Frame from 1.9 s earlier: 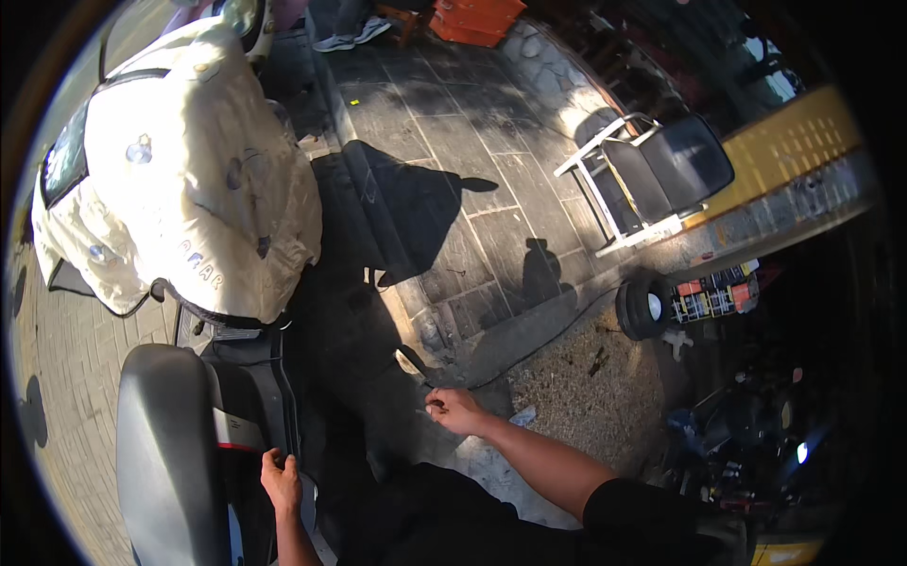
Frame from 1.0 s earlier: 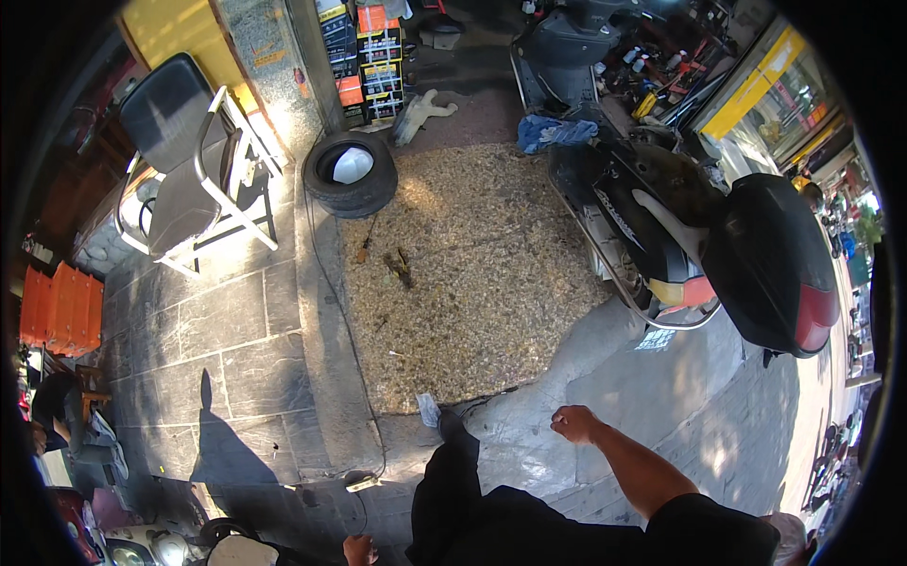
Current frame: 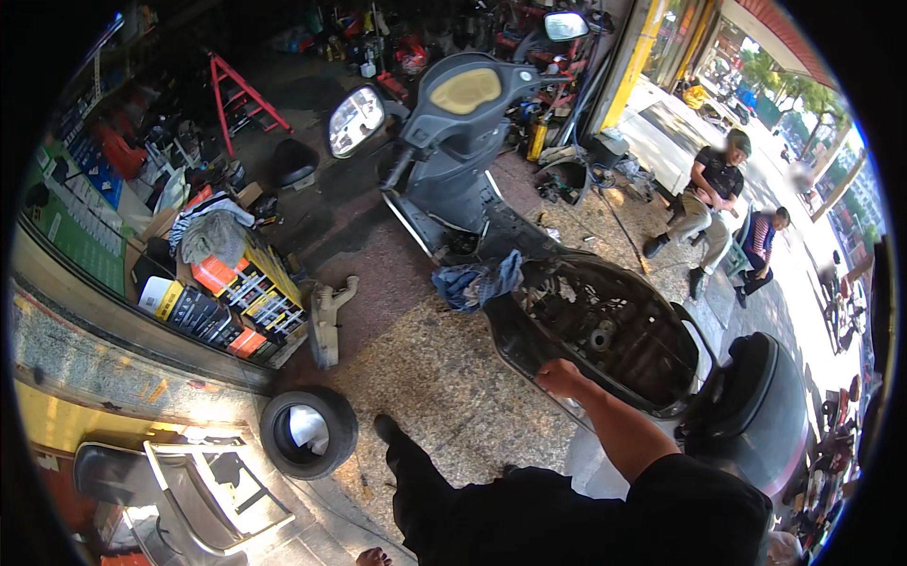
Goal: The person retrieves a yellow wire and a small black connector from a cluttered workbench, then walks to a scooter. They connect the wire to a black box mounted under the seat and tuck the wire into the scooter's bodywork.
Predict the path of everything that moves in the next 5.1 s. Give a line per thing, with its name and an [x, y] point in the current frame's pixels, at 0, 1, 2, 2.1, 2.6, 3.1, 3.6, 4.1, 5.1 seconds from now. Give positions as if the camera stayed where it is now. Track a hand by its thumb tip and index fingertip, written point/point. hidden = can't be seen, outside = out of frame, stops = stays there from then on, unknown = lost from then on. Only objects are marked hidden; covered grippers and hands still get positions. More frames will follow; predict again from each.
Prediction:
left hand: [378, 552]/[377, 554] [342, 166]/[342, 166] [315, 119]/[316, 121] [297, 125]/[297, 127] [317, 109]/[316, 111] [397, 56]/[397, 58] [415, 63]/[413, 66] [456, 85]/[454, 87] [471, 116]/[471, 117]
right hand: [535, 381]/[538, 382] [468, 305]/[467, 311] [370, 198]/[370, 210] [382, 178]/[383, 187] [427, 116]/[424, 122] [424, 106]/[420, 110] [465, 88]/[462, 93] [420, 94]/[416, 93] [391, 101]/[387, 103]

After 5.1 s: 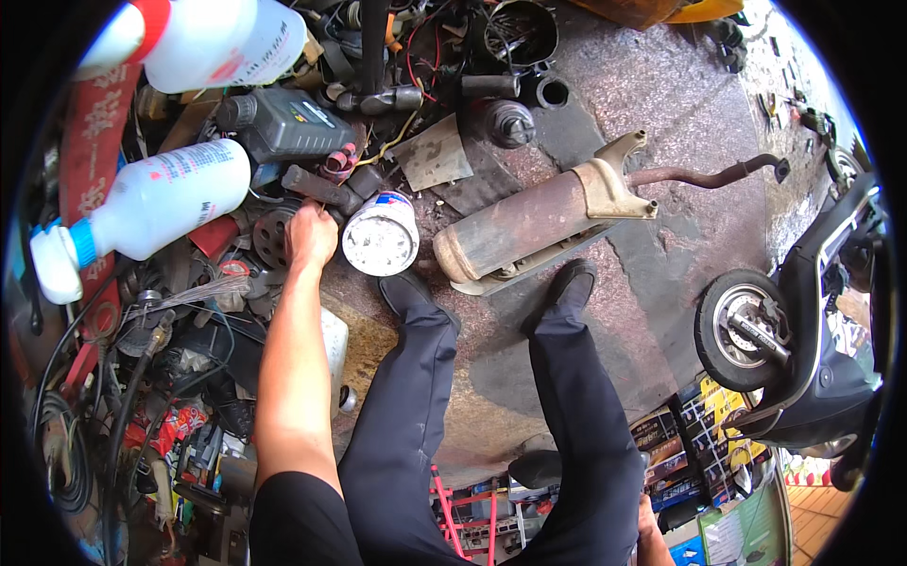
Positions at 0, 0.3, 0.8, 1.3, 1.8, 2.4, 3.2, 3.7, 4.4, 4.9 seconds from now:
yellow wire: [323, 208] [306, 308] outside hidden hidden hidden hidden hidden hidden hidden
left hand: [323, 212]/[318, 207] [293, 289]/[293, 298] [339, 565]/outside unknown
right hand: [618, 498]/[615, 497] [623, 496]/[618, 499] [607, 512]/[595, 489] unknown

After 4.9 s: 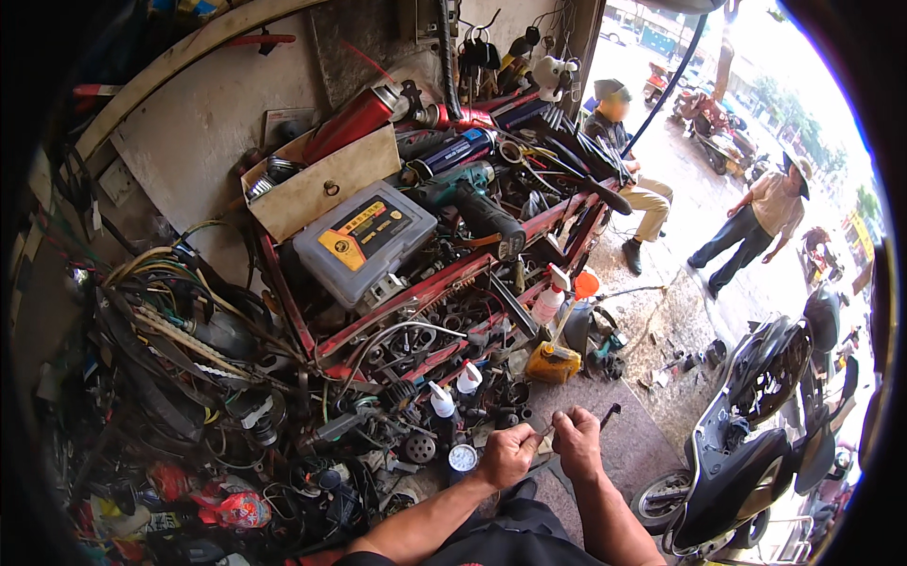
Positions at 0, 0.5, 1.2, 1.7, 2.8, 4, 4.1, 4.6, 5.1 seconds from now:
yellow wire: [546, 432] [527, 422] [523, 418] [546, 416] [579, 420] [477, 448] [466, 452] [474, 416] [573, 360]
small dark metal piece: hidden hidden hidden hidden hidden hidden hidden [549, 166] [586, 353]
left hand: [540, 436]/[536, 444] [523, 428]/[525, 426] [521, 423]/[525, 421] [540, 419]/[544, 419] [573, 424]/[579, 421] [486, 454]/[483, 452] [473, 453]/[471, 452] [477, 416]/[477, 410] [568, 362]/[568, 360]
right hand: [554, 415]/[559, 430] [534, 412]/[540, 420] [528, 423]/[535, 423] [553, 423]/[560, 414] [582, 427]/[586, 423] [504, 203]/[508, 198] [504, 195]/[507, 191] [564, 171]/[553, 171] [595, 364]/[583, 342]

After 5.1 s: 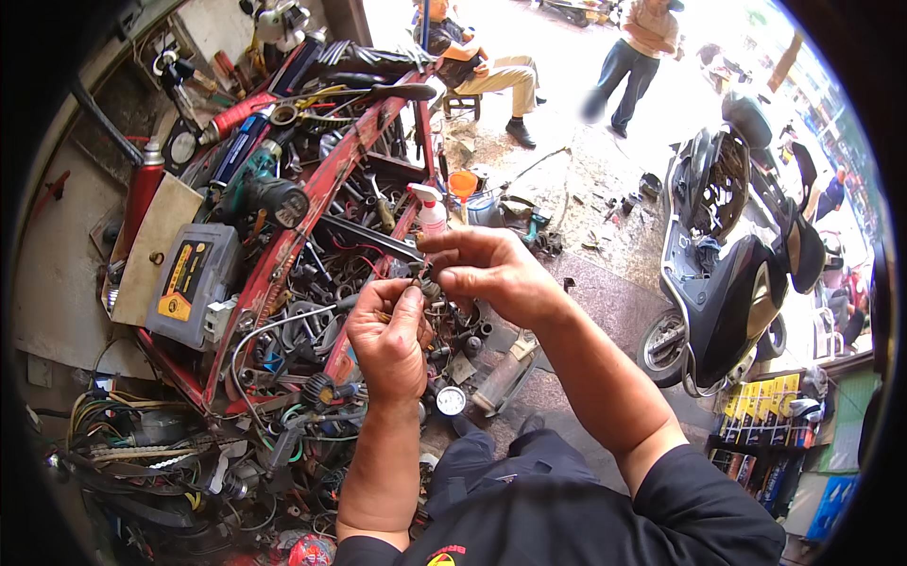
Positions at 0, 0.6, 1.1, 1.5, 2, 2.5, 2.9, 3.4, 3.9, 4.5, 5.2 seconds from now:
yellow wire: [417, 282] [525, 354] [529, 384] [466, 379] [411, 377] [371, 376] [367, 373] [382, 343] [519, 352] [576, 365] [569, 375]
pliers with yellow and black handles: [326, 96] [326, 96] [326, 96] [326, 96] [327, 97] [328, 97] [267, 89] [494, 203] [580, 392] [619, 400] [592, 399]
small dark metal piece: [425, 267] [538, 350] [535, 377] [465, 372] hidden hidden hidden hidden hidden hidden hidden
left hand: [415, 287]/[412, 284] [514, 347]/[498, 337] [526, 388]/[529, 384] [465, 383]/[472, 383] [409, 379]/[416, 380] [366, 378]/[375, 379] [364, 377]/[370, 375] [377, 348]/[386, 350] [510, 352]/[516, 356] [569, 369]/[573, 371] [571, 382]/[571, 381]
right hand: [437, 276]/[420, 257] [547, 351]/[545, 348] [544, 377]/[546, 374] [470, 369]/[475, 363] [309, 133]/[306, 120] [329, 127]/[332, 121] [279, 91]/[274, 90] [494, 209]/[468, 191] [592, 404]/[569, 376] [613, 429]/[602, 395] [592, 426]/[598, 405]

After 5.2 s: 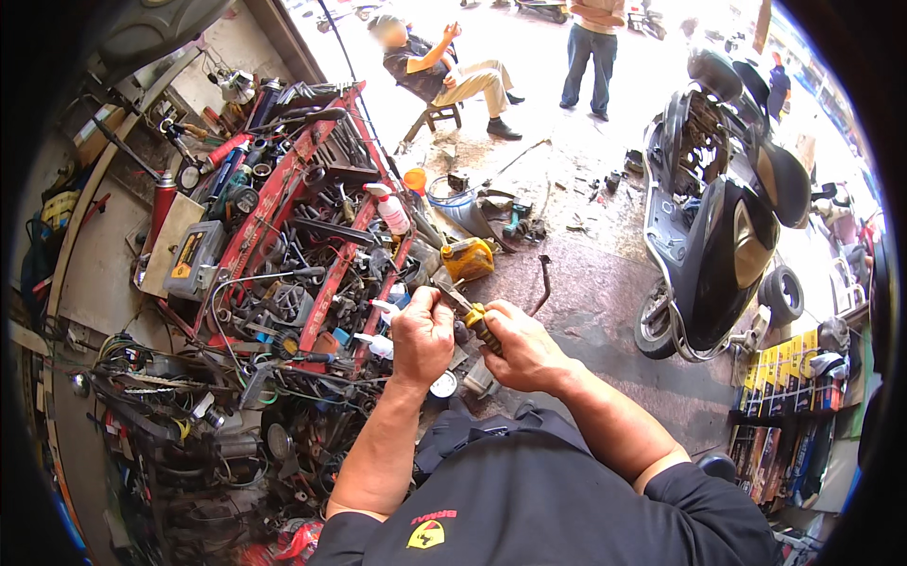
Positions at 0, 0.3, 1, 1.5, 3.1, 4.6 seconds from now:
yellow wire: [441, 293] [438, 303] [446, 319] [442, 324] [436, 315] [488, 279]
pliers with yellow and black handles: [478, 320] [476, 326] [472, 326] [464, 329] [452, 316] hidden
left hand: [443, 299]/[446, 299] [444, 311]/[450, 319] [455, 324]/[447, 332] [453, 324]/[440, 334] [447, 316]/[417, 338] [486, 296]/[498, 291]
right hand: [485, 349]/[485, 326] [496, 360]/[488, 344] [495, 366]/[480, 354] [489, 367]/[472, 356] [478, 357]/[469, 341] [496, 280]/[498, 275]

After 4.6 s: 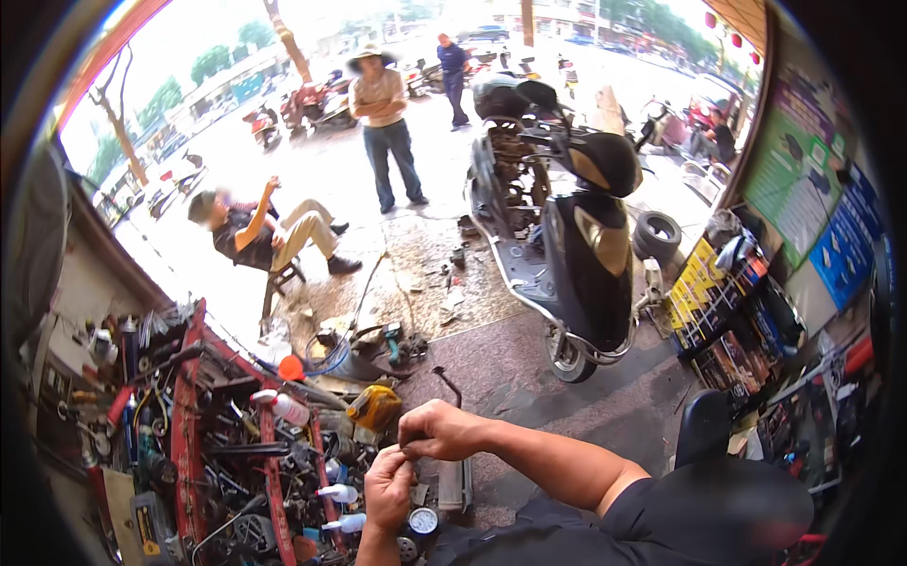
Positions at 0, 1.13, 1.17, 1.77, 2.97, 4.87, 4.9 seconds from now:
yellow wire: [402, 450] [701, 280] [702, 276] [711, 230] [681, 169] [626, 138] [625, 137]
left hand: [409, 462]/[416, 451] [697, 291]/[694, 292] [699, 286]/[696, 287] [710, 236]/[709, 237] [681, 173]/[679, 172] [627, 139]/[627, 141] [625, 138]/[626, 140]
right hand: [409, 451]/[408, 444] [708, 278]/[707, 276] [710, 273]/[709, 271] [714, 227]/[716, 224] [684, 170]/[684, 166] [627, 138]/[625, 137] [626, 136]/[625, 135]

